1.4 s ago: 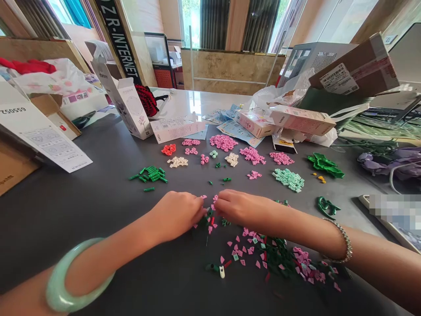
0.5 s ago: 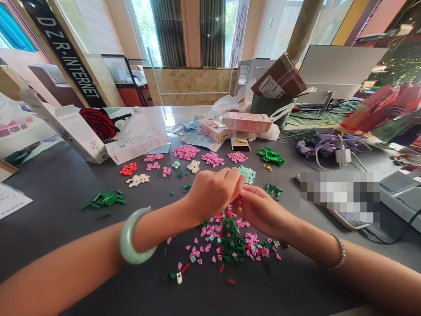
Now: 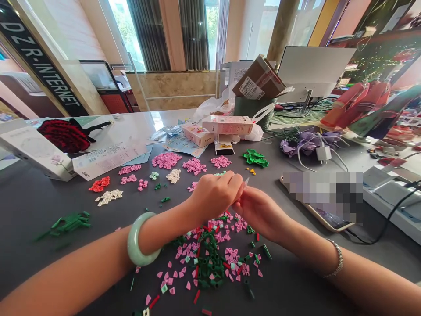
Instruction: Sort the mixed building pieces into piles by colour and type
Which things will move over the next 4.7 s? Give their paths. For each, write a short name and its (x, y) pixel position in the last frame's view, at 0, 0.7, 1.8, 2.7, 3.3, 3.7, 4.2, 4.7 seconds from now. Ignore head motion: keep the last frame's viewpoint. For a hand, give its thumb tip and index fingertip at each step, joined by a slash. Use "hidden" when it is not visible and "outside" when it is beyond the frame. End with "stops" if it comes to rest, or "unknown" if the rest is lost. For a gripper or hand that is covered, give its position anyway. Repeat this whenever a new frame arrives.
left hand: (240, 184)/(233, 190) (239, 193)/(241, 196) (221, 194)/(211, 195) (205, 205)/(194, 210) (204, 207)/(195, 212) (203, 206)/(195, 211) (203, 208)/(194, 212) (203, 212)/(195, 214)
right hand: (236, 189)/(237, 192) (238, 185)/(239, 191) (236, 195)/(243, 195) (230, 211)/(226, 214) (233, 212)/(229, 218) (225, 209)/(223, 214) (229, 215)/(229, 223) (228, 216)/(234, 225)

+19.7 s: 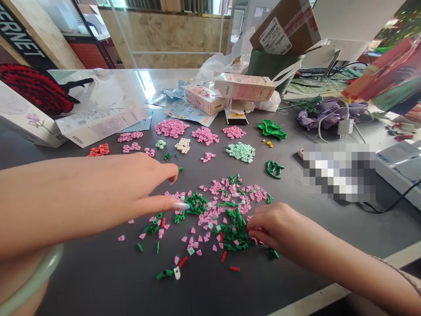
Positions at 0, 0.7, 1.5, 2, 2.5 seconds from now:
small red tube piece: (253, 237) (264, 200) hidden hidden hidden
right hand: (255, 230)/(261, 245) (260, 204)/(266, 208) (269, 188)/(278, 209) (266, 234)/(266, 243) (268, 229)/(271, 244)

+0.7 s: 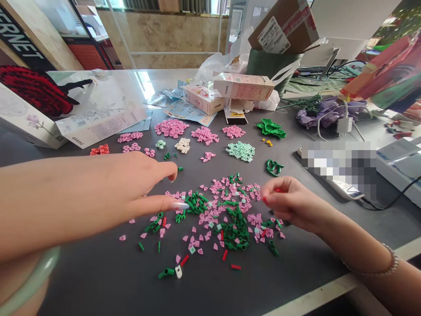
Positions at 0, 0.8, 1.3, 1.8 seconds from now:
left hand: (171, 203)/(164, 188) (179, 196)/(168, 185) (183, 198)/(171, 187) (182, 200)/(164, 191)
right hand: (260, 202)/(266, 206) (269, 186)/(278, 207) (267, 232)/(267, 242) (269, 227)/(272, 242)

